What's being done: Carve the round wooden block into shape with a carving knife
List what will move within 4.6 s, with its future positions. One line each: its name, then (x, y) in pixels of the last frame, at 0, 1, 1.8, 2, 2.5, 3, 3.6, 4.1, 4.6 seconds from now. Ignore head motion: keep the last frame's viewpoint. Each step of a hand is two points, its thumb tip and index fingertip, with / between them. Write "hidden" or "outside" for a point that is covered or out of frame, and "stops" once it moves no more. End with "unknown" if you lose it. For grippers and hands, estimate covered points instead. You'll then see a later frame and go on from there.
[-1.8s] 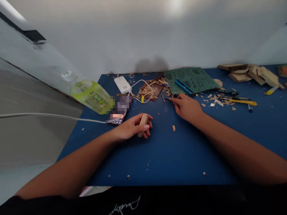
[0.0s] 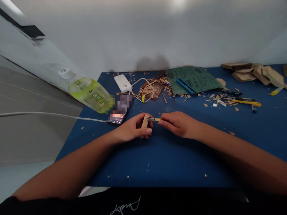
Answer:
wood-handled carving knife: (157, 120) (162, 114) (165, 109) (157, 124) (160, 117) (160, 118) (164, 109) (162, 112) (159, 123)
left hand: (154, 131)/(153, 120) (154, 132)/(151, 120) (155, 137)/(151, 122) (157, 135)/(151, 121) (155, 131)/(151, 122) (155, 132)/(150, 123) (155, 133)/(153, 123) (157, 136)/(152, 124) (156, 136)/(152, 124)
right hand: (159, 124)/(163, 127) (163, 116)/(169, 119) (165, 112)/(170, 115) (158, 127)/(164, 128) (161, 119)/(166, 119) (161, 119)/(167, 122) (165, 112)/(170, 115) (164, 114)/(170, 115) (159, 124)/(165, 125)

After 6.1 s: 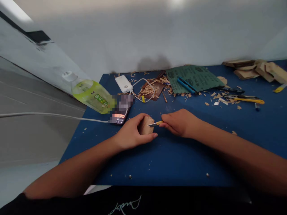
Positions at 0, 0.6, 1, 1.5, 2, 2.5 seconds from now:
round wooden block: (147, 125) (145, 124) (145, 122) (144, 121) (144, 119) (143, 119)
wood-handled carving knife: (159, 123) (158, 123) (160, 117) (161, 116) (160, 114) (167, 104)
left hand: (157, 136)/(151, 122) (157, 132)/(149, 119) (156, 130)/(149, 119) (156, 130)/(146, 117) (155, 126)/(145, 113) (155, 126)/(144, 114)
right hand: (160, 122)/(166, 122) (158, 125)/(165, 126) (162, 116)/(167, 115) (161, 118)/(167, 118) (161, 115)/(168, 115) (169, 105)/(175, 106)

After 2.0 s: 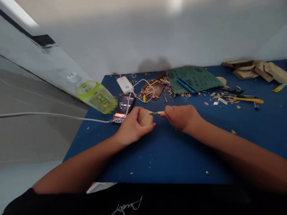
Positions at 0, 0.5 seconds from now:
wood-handled carving knife: (161, 113) (167, 103)
right hand: (162, 114)/(168, 114) (169, 104)/(175, 106)

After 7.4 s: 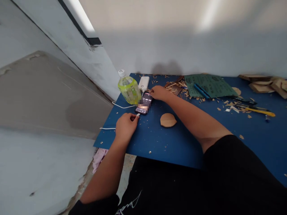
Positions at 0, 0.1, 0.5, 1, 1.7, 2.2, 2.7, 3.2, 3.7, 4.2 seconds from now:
wood-handled carving knife: (158, 94) (157, 94) (152, 90) (152, 91) (153, 90) (154, 87) (187, 93) (189, 105) (189, 109) (190, 108)
white charging cable: (112, 128) (112, 129) (114, 127) (114, 128) (115, 127) (114, 125) (123, 123) stops
right hand: (149, 92)/(152, 96) (149, 93)/(152, 96) (152, 92)/(154, 94) (153, 93)/(154, 94) (153, 92)/(154, 94) (153, 88)/(154, 92) (182, 97)/(183, 100) (189, 107)/(187, 105) (188, 111)/(185, 109) (188, 111)/(186, 110)

